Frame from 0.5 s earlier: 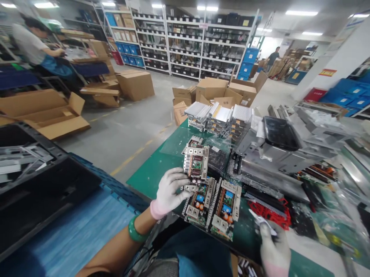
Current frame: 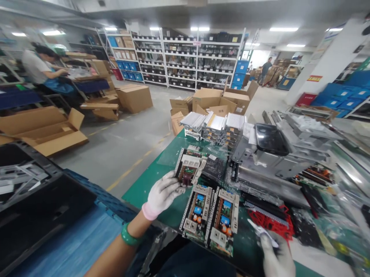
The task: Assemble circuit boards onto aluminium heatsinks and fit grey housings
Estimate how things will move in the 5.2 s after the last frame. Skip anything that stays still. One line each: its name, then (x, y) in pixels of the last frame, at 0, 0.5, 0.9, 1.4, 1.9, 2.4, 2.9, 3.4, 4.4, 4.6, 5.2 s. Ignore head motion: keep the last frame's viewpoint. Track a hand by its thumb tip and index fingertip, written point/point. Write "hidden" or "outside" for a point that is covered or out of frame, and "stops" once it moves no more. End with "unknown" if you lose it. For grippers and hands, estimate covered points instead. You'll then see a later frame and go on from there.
circuit board with brown components in grey housing: (189, 169) (200, 194) (221, 210) (222, 213) (223, 216) (212, 191) (194, 151) stops
circuit board with blue components in grey housing: (225, 220) (225, 220) (225, 220) (225, 220) (225, 220) (225, 220) (225, 220) (225, 220) (227, 210) stops
white and blue glue tube: (264, 233) (280, 228) (281, 223) (276, 224) (277, 220) (300, 213) (287, 232) (243, 219) (247, 230) (249, 229) (243, 222)
left hand: (180, 191)/(179, 186) (183, 210)/(185, 206) (194, 221)/(199, 216) (195, 221)/(201, 219) (195, 224)/(200, 221) (193, 208)/(194, 204) (190, 155)/(187, 151) (223, 253)/(220, 225) (224, 246)/(221, 230) (224, 246)/(220, 230) (223, 243)/(220, 230)
right hand: (264, 231)/(265, 236) (276, 225)/(279, 223) (277, 218)/(276, 216) (274, 220)/(274, 218) (275, 217)/(271, 215) (295, 212)/(296, 205) (283, 229)/(282, 227) (238, 217)/(237, 214) (245, 229)/(243, 225) (245, 225)/(240, 219) (239, 218)/(235, 215)

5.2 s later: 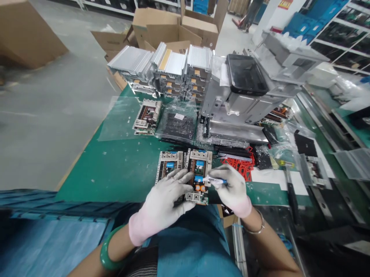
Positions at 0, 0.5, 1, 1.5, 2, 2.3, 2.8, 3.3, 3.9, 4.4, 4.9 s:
circuit board with blue components in grey housing: (198, 175) (198, 177) (195, 196) (195, 194) (195, 194) (193, 191) (191, 191) (142, 113) stops
circuit board with blue components in grey housing: (169, 168) (169, 168) (169, 168) (169, 168) (169, 168) (169, 168) (169, 168) (169, 168) (170, 179) (197, 183) (200, 184)
white and blue glue tube: (216, 182) (243, 176) (254, 181) (243, 185) (247, 179) (239, 187) (254, 180) (240, 170) (226, 177) (210, 192) (211, 191)
left hand: (197, 205)/(193, 193) (193, 210)/(191, 195) (179, 226)/(177, 215) (173, 222)/(177, 215) (174, 221)/(178, 216) (174, 219)/(176, 214) (173, 222)/(173, 212) (139, 120)/(137, 117) (163, 203)/(163, 191) (195, 220)/(194, 202) (201, 219)/(199, 204)
right hand: (212, 180)/(207, 177) (245, 175)/(242, 169) (248, 180)/(252, 179) (238, 183)/(236, 183) (242, 179)/(240, 176) (237, 182)/(232, 184) (250, 175)/(251, 174) (243, 170)/(237, 168) (220, 176)/(218, 170) (210, 188)/(202, 183) (214, 186)/(205, 181)

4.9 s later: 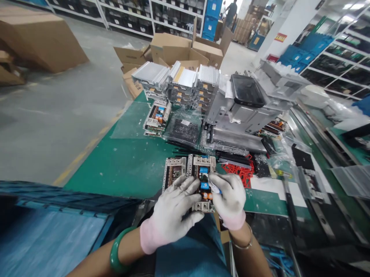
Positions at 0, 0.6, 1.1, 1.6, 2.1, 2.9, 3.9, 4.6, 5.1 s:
circuit board with blue components in grey housing: (202, 182) (201, 179) (201, 180) (200, 181) (199, 184) (198, 205) (184, 177) (155, 108) (153, 104)
white and blue glue tube: (213, 187) (222, 200) (216, 202) (221, 196) (216, 193) (233, 190) (256, 172) (248, 182) (250, 191)
left hand: (203, 212)/(201, 200) (202, 211)/(197, 201) (202, 210)/(199, 201) (200, 214)/(195, 202) (196, 218)/(194, 203) (179, 227)/(184, 226) (177, 203)/(175, 200) (151, 116)/(144, 105) (240, 213)/(247, 186)
right hand: (217, 183)/(208, 177) (220, 196)/(216, 193) (216, 196)/(210, 192) (219, 192)/(212, 187) (216, 187)/(207, 187) (231, 185)/(222, 184) (251, 170)/(248, 164) (249, 182)/(244, 178) (255, 189)/(245, 186)

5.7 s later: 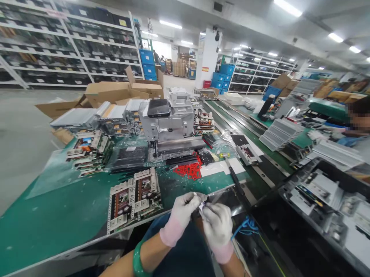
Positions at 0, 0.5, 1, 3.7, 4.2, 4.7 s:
white and blue glue tube: (203, 209) (212, 235) (211, 244) hidden hidden hidden
left hand: (202, 199)/(203, 203) (217, 225)/(213, 221) (214, 232)/(214, 237) (208, 213)/(208, 213) (221, 226)/(220, 236) (210, 265)/(209, 261)
right hand: (200, 212)/(202, 213) (212, 231)/(212, 237) (212, 241)/(212, 247) unknown

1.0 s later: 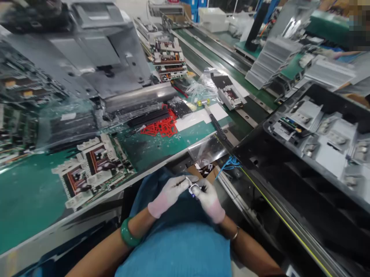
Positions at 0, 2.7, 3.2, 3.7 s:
left hand: (193, 181)/(195, 182) (185, 166)/(185, 166) (204, 171)/(204, 177) (195, 200)/(195, 197)

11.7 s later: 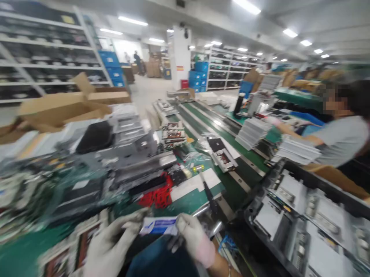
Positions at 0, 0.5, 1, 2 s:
fuller white and blue glue tube: (160, 225) (142, 244) outside (121, 245)
left hand: (142, 219)/(142, 219) (112, 253)/(120, 247) outside outside
right hand: (178, 216)/(172, 230) (154, 238)/(156, 237) outside (122, 254)/(127, 242)

